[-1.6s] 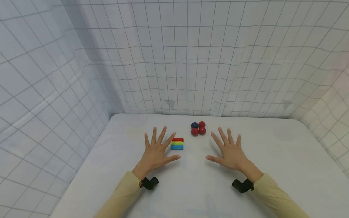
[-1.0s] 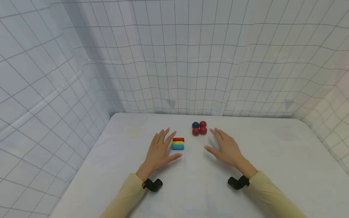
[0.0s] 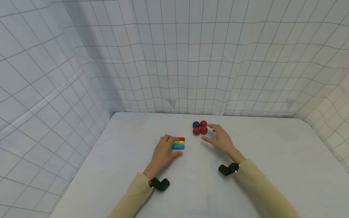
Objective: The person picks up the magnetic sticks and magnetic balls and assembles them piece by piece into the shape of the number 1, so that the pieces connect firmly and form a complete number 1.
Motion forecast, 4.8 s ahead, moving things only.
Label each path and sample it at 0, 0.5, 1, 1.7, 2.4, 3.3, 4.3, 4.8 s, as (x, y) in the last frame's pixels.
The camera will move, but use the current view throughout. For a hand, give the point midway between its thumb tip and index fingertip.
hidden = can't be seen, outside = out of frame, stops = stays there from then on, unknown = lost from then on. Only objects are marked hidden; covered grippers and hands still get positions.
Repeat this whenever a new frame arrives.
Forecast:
light blue magnetic stick: (178, 147) (178, 147) (178, 147) (179, 148) (180, 150) (182, 151) (187, 150) (191, 150)
left hand: (175, 146) (175, 147) (175, 148) (174, 149) (177, 151) (178, 152) (184, 151) (187, 150)

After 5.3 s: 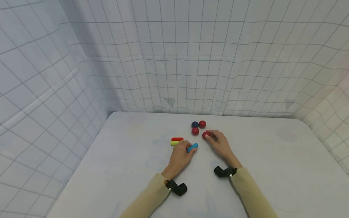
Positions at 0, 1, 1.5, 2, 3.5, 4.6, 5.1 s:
light blue magnetic stick: (193, 148) (195, 146) (197, 145) (198, 144) stops
left hand: (189, 148) (192, 147) (193, 145) (194, 144) stops

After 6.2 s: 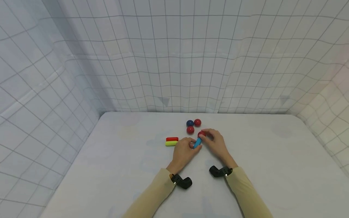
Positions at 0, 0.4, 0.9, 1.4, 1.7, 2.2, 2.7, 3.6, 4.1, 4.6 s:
left hand: (193, 144) (194, 144) (192, 142) (190, 141) (190, 140) (187, 132) (188, 129) (188, 130) stops

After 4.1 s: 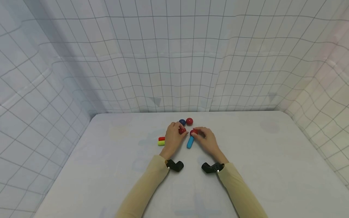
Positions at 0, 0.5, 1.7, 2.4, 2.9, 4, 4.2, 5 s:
red magnetic ball: (182, 130) (181, 131) (181, 136) (180, 141) (180, 143) (182, 148) (182, 149) (184, 150)
left hand: (180, 131) (179, 131) (178, 136) (177, 140) (176, 143) (178, 148) (178, 149) (180, 150)

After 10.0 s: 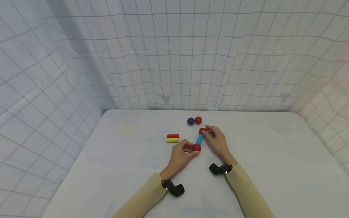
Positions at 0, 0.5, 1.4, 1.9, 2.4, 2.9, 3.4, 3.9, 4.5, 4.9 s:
right hand: (199, 129) (201, 134) (196, 144) (195, 147) stops

